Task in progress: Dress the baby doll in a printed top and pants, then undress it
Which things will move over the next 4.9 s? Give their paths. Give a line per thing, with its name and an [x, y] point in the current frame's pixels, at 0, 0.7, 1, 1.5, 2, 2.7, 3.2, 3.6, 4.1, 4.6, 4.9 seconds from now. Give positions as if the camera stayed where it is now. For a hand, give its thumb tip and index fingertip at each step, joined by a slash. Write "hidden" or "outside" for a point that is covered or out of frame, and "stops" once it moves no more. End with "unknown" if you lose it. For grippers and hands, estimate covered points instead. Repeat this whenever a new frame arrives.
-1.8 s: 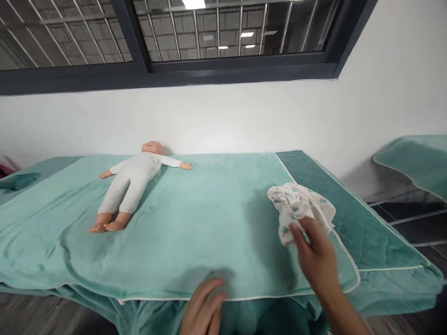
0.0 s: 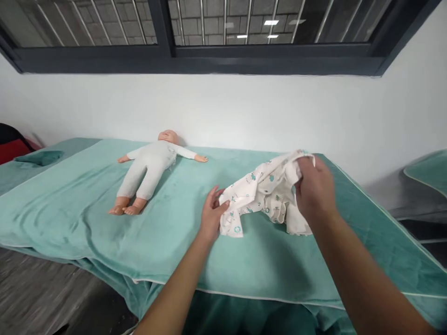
white printed baby top: [244, 195] [237, 201] [237, 204] [247, 187] [241, 209] [215, 203] [220, 213] [221, 214] [239, 192] [203, 194] [210, 216]
white printed baby pants: [287, 213] [285, 217] [301, 211] [300, 164] [310, 199] [321, 235] [317, 217] [316, 217] [341, 235] stops
left hand: [229, 199]/[218, 184] [232, 201]/[224, 188] [225, 196]/[222, 192] [218, 194]/[216, 194] [186, 195]/[183, 194] [247, 214]/[247, 215] [207, 194]/[208, 199] [207, 195]/[208, 199] [231, 162]/[232, 167] [167, 191]/[166, 188] [185, 205]/[184, 194]

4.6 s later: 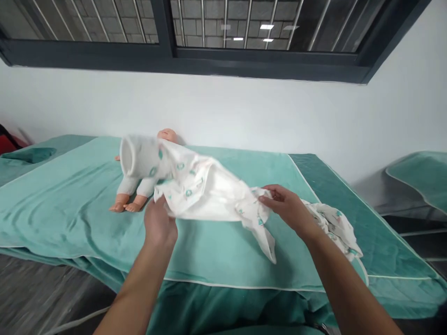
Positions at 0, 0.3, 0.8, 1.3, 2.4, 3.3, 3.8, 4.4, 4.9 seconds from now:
white printed baby top: [206, 191] [212, 212] [210, 215] [234, 182] [231, 222] [230, 197] stops
left hand: [170, 188]/[169, 185] [188, 202]/[187, 191] [214, 184]/[220, 186] [199, 165]/[214, 156] [222, 201]/[223, 196] [222, 176]/[216, 169] [221, 176]/[216, 168] [220, 176]/[215, 170] [219, 175]/[216, 173]
right hand: [260, 194]/[261, 191] [238, 203]/[236, 200] [221, 199]/[221, 191] [271, 154]/[264, 153] [237, 202]/[240, 195] [242, 180]/[249, 176] [242, 176]/[250, 171] stops

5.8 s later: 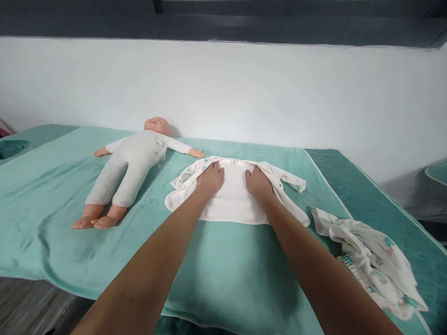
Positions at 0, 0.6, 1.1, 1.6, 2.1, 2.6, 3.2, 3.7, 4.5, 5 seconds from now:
left hand: [221, 167]/[217, 162] [219, 168]/[218, 164] [219, 168]/[218, 165] [217, 169]/[219, 170] [228, 190]/[224, 180] [181, 186]/[176, 177] [184, 175]/[191, 169] [185, 175]/[187, 171] [176, 174]/[177, 171] [167, 177]/[172, 170]
right hand: [248, 169]/[256, 166] [250, 169]/[255, 165] [233, 176]/[235, 168] [236, 173]/[244, 165] [237, 176]/[244, 167] [215, 176]/[222, 168] [202, 189]/[210, 175] [209, 220]/[200, 206] [309, 175]/[313, 168] [280, 178]/[276, 172]

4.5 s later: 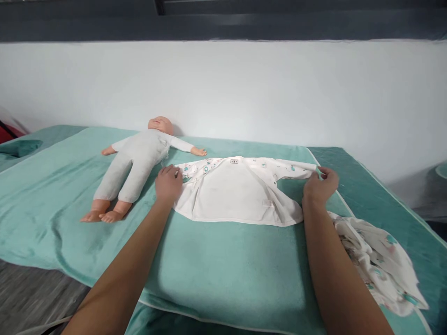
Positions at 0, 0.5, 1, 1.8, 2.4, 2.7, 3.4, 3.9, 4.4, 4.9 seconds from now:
left hand: [179, 172]/[180, 169] [171, 174]/[176, 167] [174, 171]/[175, 163] [184, 170]/[187, 171] [189, 173]/[193, 170] [186, 172]/[189, 168] [188, 170]/[192, 169] [194, 177]/[194, 175] [192, 182]/[193, 188] [199, 201]/[191, 214]
right hand: [312, 173]/[316, 166] [282, 176]/[279, 171] [298, 176]/[304, 171] [306, 173]/[306, 162] [271, 171]/[271, 167] [278, 170]/[279, 168] unknown

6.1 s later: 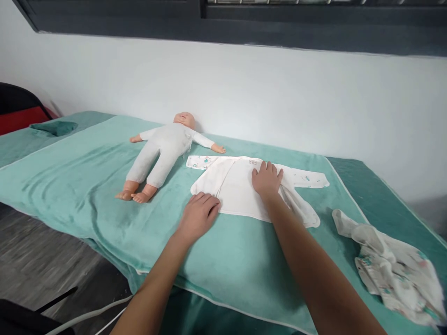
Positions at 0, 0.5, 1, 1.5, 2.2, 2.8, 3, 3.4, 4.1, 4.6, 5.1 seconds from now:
left hand: [218, 204]/[218, 206] [218, 210]/[224, 199] [217, 211]/[222, 202] [217, 210]/[222, 202] [217, 210]/[221, 203] [217, 210]/[221, 202] [217, 210]/[221, 202] [228, 210]/[233, 201] [298, 217]/[299, 210] [308, 226]/[300, 226] [310, 235]/[302, 238]
right hand: [257, 168]/[264, 162] [262, 180]/[271, 173] [291, 200]/[295, 192] [298, 195]/[302, 198] [311, 209]/[310, 205] [307, 222]/[296, 203] [303, 222]/[293, 206] [314, 225]/[304, 204] [317, 228]/[303, 207] [320, 230]/[306, 220] [319, 223]/[306, 215]

